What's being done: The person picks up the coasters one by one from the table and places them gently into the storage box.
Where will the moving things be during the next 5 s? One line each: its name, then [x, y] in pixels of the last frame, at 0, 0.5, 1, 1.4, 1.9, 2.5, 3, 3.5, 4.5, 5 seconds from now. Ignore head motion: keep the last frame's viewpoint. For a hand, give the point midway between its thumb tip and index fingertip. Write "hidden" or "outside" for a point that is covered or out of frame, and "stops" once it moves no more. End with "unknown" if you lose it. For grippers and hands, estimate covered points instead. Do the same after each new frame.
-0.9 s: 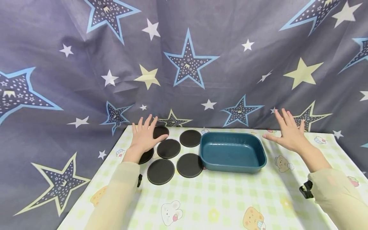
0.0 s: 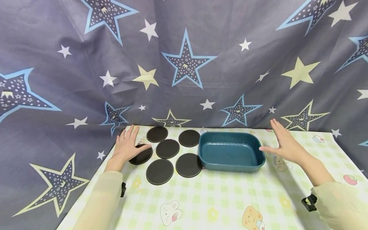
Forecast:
round black coaster: [140, 155] [140, 155] [140, 155] [140, 155] [140, 154] [143, 155] [143, 154] [144, 150] [164, 135] [176, 135]
left hand: [141, 135] [138, 141] [133, 144] [130, 149] [132, 153] [135, 156] [132, 150] [133, 146] [151, 133] [163, 132]
right hand: [260, 133] [256, 141] [253, 147] [251, 149] stops

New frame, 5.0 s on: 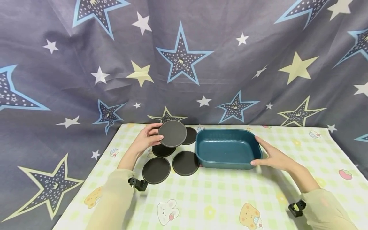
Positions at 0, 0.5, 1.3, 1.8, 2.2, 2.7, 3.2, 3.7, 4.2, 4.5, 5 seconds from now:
round black coaster: [172, 134] [179, 135] [190, 137] [195, 137] [197, 137] [204, 138] [214, 140] [224, 143] [228, 144] [230, 145] [231, 148]
left hand: [159, 130] [166, 131] [176, 133] [181, 132] [183, 132] [190, 132] [201, 133] [210, 135] [214, 136] [216, 137] [217, 141]

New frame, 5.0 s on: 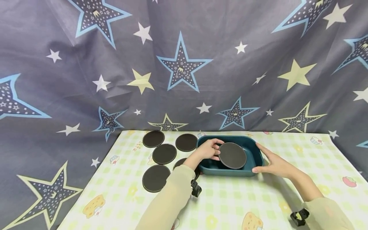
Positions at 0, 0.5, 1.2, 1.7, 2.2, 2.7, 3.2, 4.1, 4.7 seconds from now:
round black coaster: [232, 155] [235, 159] [239, 162] stops
left hand: [218, 147] [221, 152] [223, 152] [221, 149] [213, 145] [198, 148] [183, 154] [151, 164] [146, 168]

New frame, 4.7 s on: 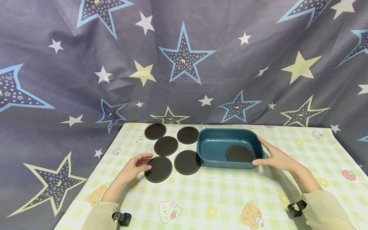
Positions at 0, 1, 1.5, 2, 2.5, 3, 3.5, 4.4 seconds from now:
round black coaster: [158, 169] [158, 169] [160, 168] [160, 166] [166, 163] [172, 160] [179, 156] [190, 151]
left hand: [147, 159] [151, 167] [151, 164] [149, 161] [153, 157] [159, 154] [165, 150] [175, 144]

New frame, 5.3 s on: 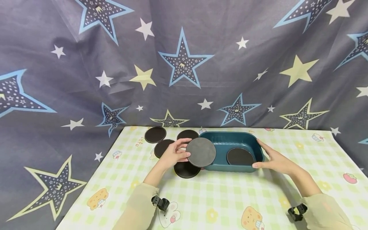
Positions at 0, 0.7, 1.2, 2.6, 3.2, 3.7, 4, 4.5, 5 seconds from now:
round black coaster: [201, 152] [206, 150] [213, 148] [234, 154] [236, 157] [239, 157] stops
left hand: [186, 146] [191, 144] [198, 141] [220, 148] [221, 151] [222, 151] [222, 150] [221, 148] [217, 144]

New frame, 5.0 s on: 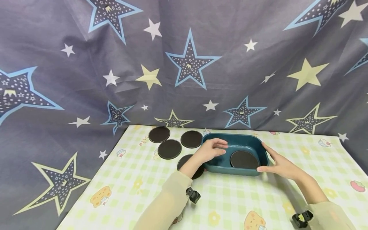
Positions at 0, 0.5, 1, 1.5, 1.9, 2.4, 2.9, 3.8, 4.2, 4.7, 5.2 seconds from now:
round black coaster: [190, 166] [190, 166] [190, 166] [190, 166] [190, 166] [192, 164] [192, 165] [188, 162] [185, 157] [185, 151] [188, 146]
left hand: [222, 147] [208, 144] [186, 149] [176, 156] [175, 157] [175, 156] [176, 158] [172, 154] [168, 151] [168, 145] [171, 141]

